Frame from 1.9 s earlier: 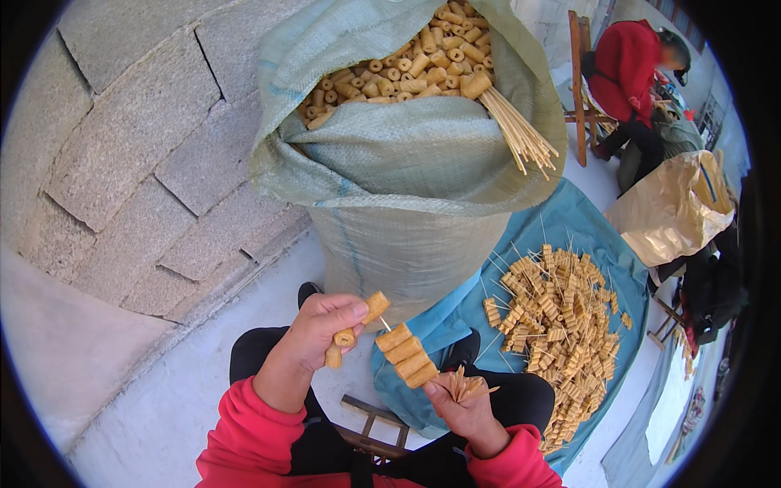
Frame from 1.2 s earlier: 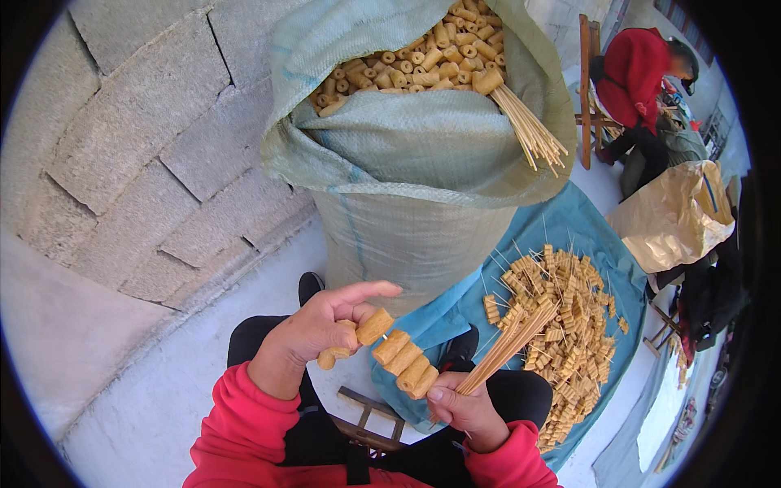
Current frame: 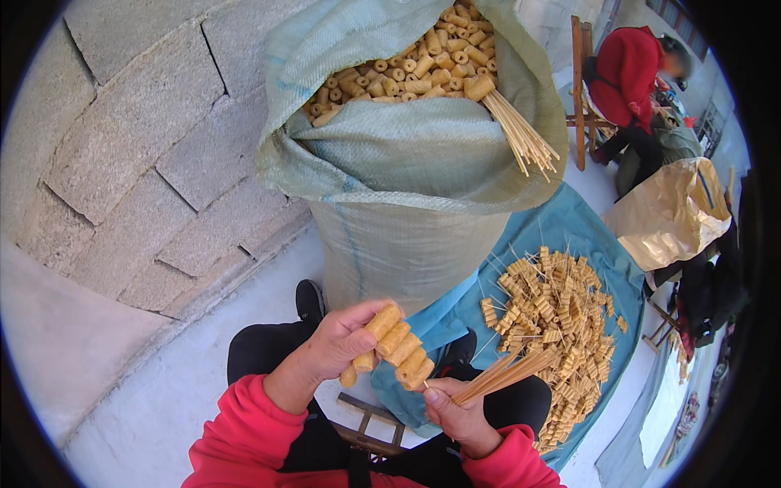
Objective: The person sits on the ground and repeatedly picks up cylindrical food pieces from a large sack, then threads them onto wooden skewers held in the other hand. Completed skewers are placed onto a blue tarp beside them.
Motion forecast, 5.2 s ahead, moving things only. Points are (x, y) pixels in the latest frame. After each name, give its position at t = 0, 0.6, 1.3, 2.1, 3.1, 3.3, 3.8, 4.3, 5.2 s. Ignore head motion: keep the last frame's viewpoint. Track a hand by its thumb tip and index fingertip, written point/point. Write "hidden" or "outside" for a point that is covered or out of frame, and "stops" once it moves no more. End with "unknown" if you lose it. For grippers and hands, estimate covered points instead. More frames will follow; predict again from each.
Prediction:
bundle of wooden skewers: (500, 377) (512, 359) (430, 334) (451, 367) (490, 338) (459, 351) (464, 362) (466, 375) (495, 358)
wooden skewer for food rolls: (400, 348) (433, 326) hidden hidden hidden hidden hidden hidden hidden
wooden skewer for food rolls: hidden hidden (403, 329) (399, 346) (431, 337) (406, 345) (404, 348) (410, 353) (443, 335)
handful of tan food rolls: (356, 367) (364, 341) (367, 367) (368, 327) (386, 371) (406, 333) (379, 297) (393, 309) hidden
left hand: (367, 334)/(398, 310) (367, 294)/(386, 295) (404, 340)/(406, 347) (360, 286)/(381, 303) (394, 316)/(407, 329) (392, 314)/(411, 322) (364, 292)/(376, 291) (380, 307)/(390, 303) (396, 80)/(390, 69)
right hand: (430, 391)/(412, 383) (450, 366)/(430, 368) (413, 368)/(382, 372) (421, 380)/(410, 377) (438, 363)/(426, 364) (419, 370)/(408, 373) (419, 378)/(409, 382) (422, 381)/(414, 380) (445, 365)/(433, 368)

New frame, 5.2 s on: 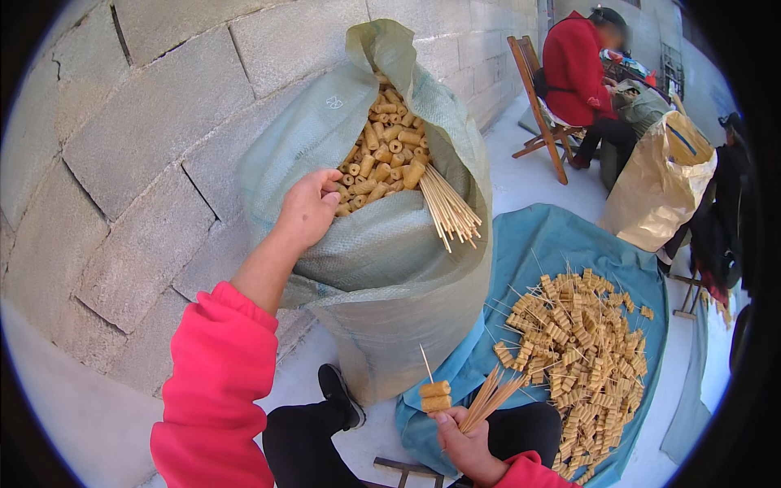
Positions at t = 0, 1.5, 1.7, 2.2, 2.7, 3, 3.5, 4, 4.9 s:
bundle of wooden skewers: (487, 400) (468, 390) (478, 389) (478, 419) (486, 393) (490, 403) (436, 443) (478, 403) (479, 396)
wooden skewer for food rolls: (434, 390) (430, 384) (436, 381) (412, 410) (412, 413) (417, 412) (418, 409) (416, 409) (411, 415)
handful of tan food rolls: hidden (312, 183) (319, 197) (361, 380) (360, 382) (372, 389) (369, 392) (361, 385) (355, 393)
left hand: (341, 191)/(337, 180) (317, 160)/(314, 151) (328, 173)/(327, 161) (373, 375)/(374, 357) (368, 382)/(371, 369) (385, 390)/(393, 376) (377, 380)/(387, 371) (362, 363)/(369, 361) (361, 366)/(368, 367)
right hand: (440, 415)/(432, 419) (434, 409)/(427, 411) (441, 407)/(433, 410) (427, 434)/(419, 436) (430, 432)/(420, 439) (430, 432)/(421, 435) (424, 433)/(425, 427) (428, 428)/(421, 433) (430, 430)/(422, 438)

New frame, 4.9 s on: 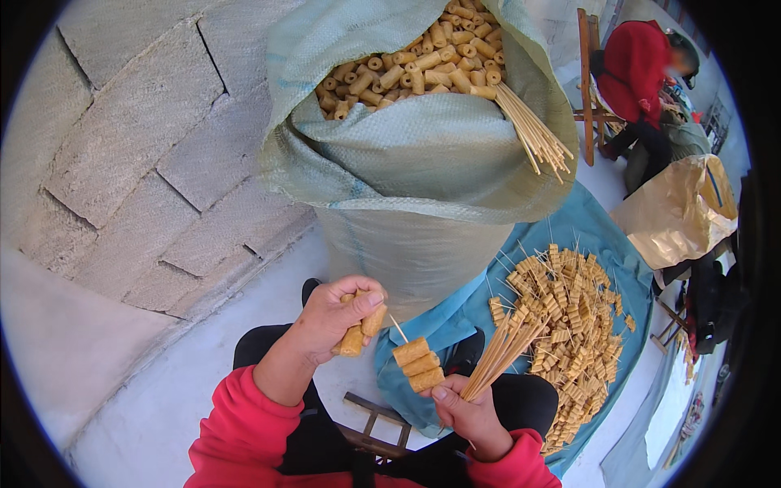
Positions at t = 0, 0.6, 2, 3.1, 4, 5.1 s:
bundle of wooden skewers: (498, 357) (460, 380) (507, 361) (471, 385) (496, 379) (409, 341)
wooden skewer for food rolls: (417, 364) (404, 369) (425, 348) (420, 352) (414, 364) hidden
handful of tan food rolls: (361, 327) (357, 329) (373, 352) (366, 336) (363, 340) (369, 364)
left hand: (377, 294)/(382, 296) (389, 323)/(386, 316) (394, 310)/(405, 320) (382, 298)/(394, 304) (391, 328)/(395, 326) (399, 332)/(402, 332)
right hand: (437, 386)/(425, 393) (421, 396)/(416, 396) (437, 384)/(427, 390) (430, 390)/(427, 390) (431, 397)/(420, 401) (400, 374)/(374, 389)

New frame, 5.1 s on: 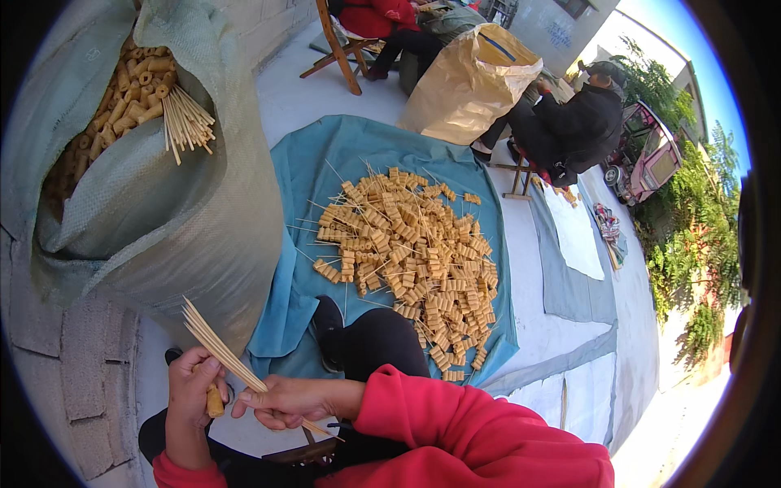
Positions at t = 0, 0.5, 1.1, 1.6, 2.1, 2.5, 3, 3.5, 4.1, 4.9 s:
bundle of wooden skewers: (229, 359) (247, 358) (276, 346) (302, 294) (300, 337) (299, 333) (302, 312) (288, 345) (298, 358) (287, 347)
wooden skewer for food rolls: hidden hidden (234, 345) (265, 320) (231, 360) (234, 360) (249, 342) (238, 369) stops
handful of tan food rolls: (215, 398) (224, 395) (233, 374) (257, 378) (187, 365) (186, 363) (223, 380) (201, 371) (204, 383) (186, 342)
left hand: (215, 357)/(219, 355) (226, 354)/(233, 357) (217, 339)/(222, 341) (250, 350)/(264, 353) (176, 342)/(185, 341) (181, 343)/(188, 343) (220, 347)/(230, 344) (167, 336)/(201, 333) (201, 344)/(219, 349) (172, 337)/(183, 326)
right hand: (242, 390)/(241, 414) (254, 386)/(245, 409) (260, 382)/(255, 364) (274, 333)/(271, 351) (265, 382)/(258, 385) (265, 381)/(260, 383) (267, 364)/(262, 369) (264, 385)/(259, 388) (269, 387)/(265, 389) (265, 387)/(265, 394)

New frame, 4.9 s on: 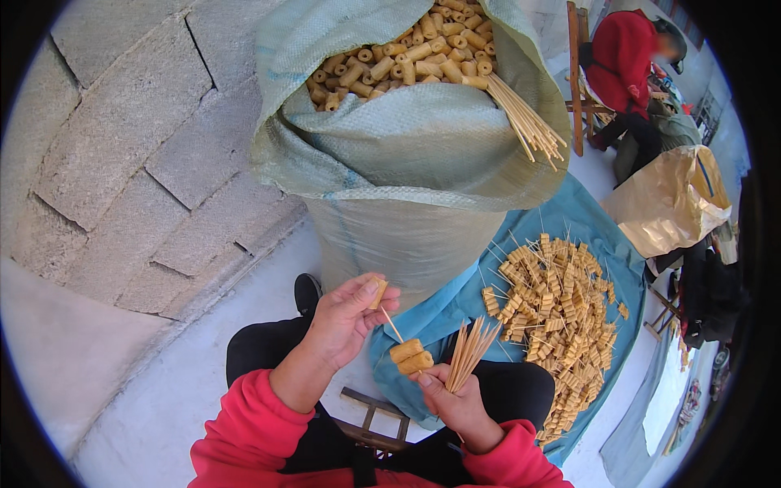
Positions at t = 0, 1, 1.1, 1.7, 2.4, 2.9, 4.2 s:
bundle of wooden skewers: (469, 355) (471, 356) (469, 352) (481, 353) (422, 348) (418, 340) (437, 387)
wooden skewer for food rolls: (408, 351) (417, 345) (416, 342) (437, 332) (418, 330) (424, 322) (381, 380)
handful of tan food rolls: (377, 295) (415, 327) (414, 326) hidden hidden hidden hidden
left hand: (369, 283)/(382, 279) (412, 327)/(420, 324) (410, 324)/(419, 322) (390, 229)/(396, 215) (395, 109)/(399, 97) (322, 70)/(324, 62) (338, 332)/(351, 325)
right hand: (423, 376)/(412, 380) (424, 373)/(415, 373) (425, 371)/(415, 372) (441, 363)/(429, 366) (421, 370)/(420, 365) (420, 358)/(419, 356) (403, 404)/(395, 399)

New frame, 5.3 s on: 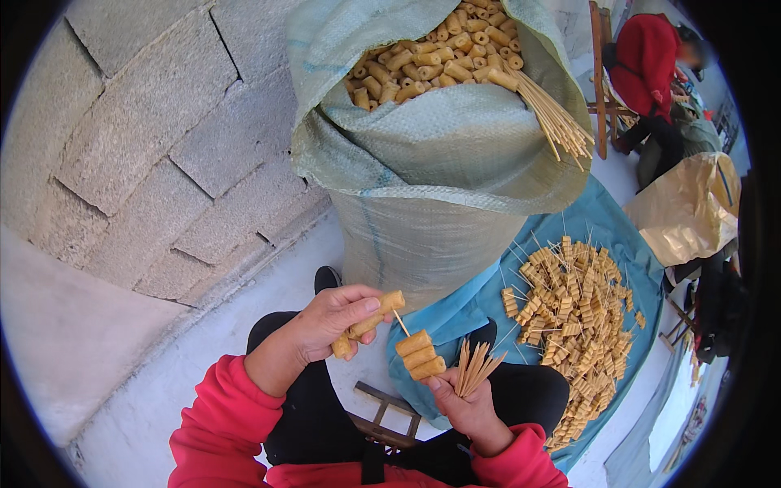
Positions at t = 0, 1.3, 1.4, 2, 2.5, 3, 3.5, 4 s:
bundle of wooden skewers: (475, 368) (452, 373) (453, 373) (464, 374) (470, 362) (555, 349) (403, 321) (465, 335)
wooden skewer for food rolls: (420, 355) (401, 359) (402, 359) (409, 348) (408, 347) (514, 295) hidden hidden
handful of tan food rolls: (359, 326) (350, 320) (351, 320) (356, 342) (355, 344) (349, 330) (371, 348) (377, 320)
left hand: (375, 299)/(386, 303) (372, 296)/(379, 289) (376, 299)/(383, 293) (386, 317)/(386, 327) (387, 338)/(386, 332) (377, 301)/(382, 301) (397, 315)/(399, 323) (384, 285)/(400, 295)
right hand: (431, 381)/(424, 383) (421, 390)/(415, 389) (421, 389)/(417, 389) (426, 385)/(425, 391) (425, 383)/(420, 390) (504, 346)/(484, 339) (397, 351)/(368, 367) (426, 363)/(410, 361)

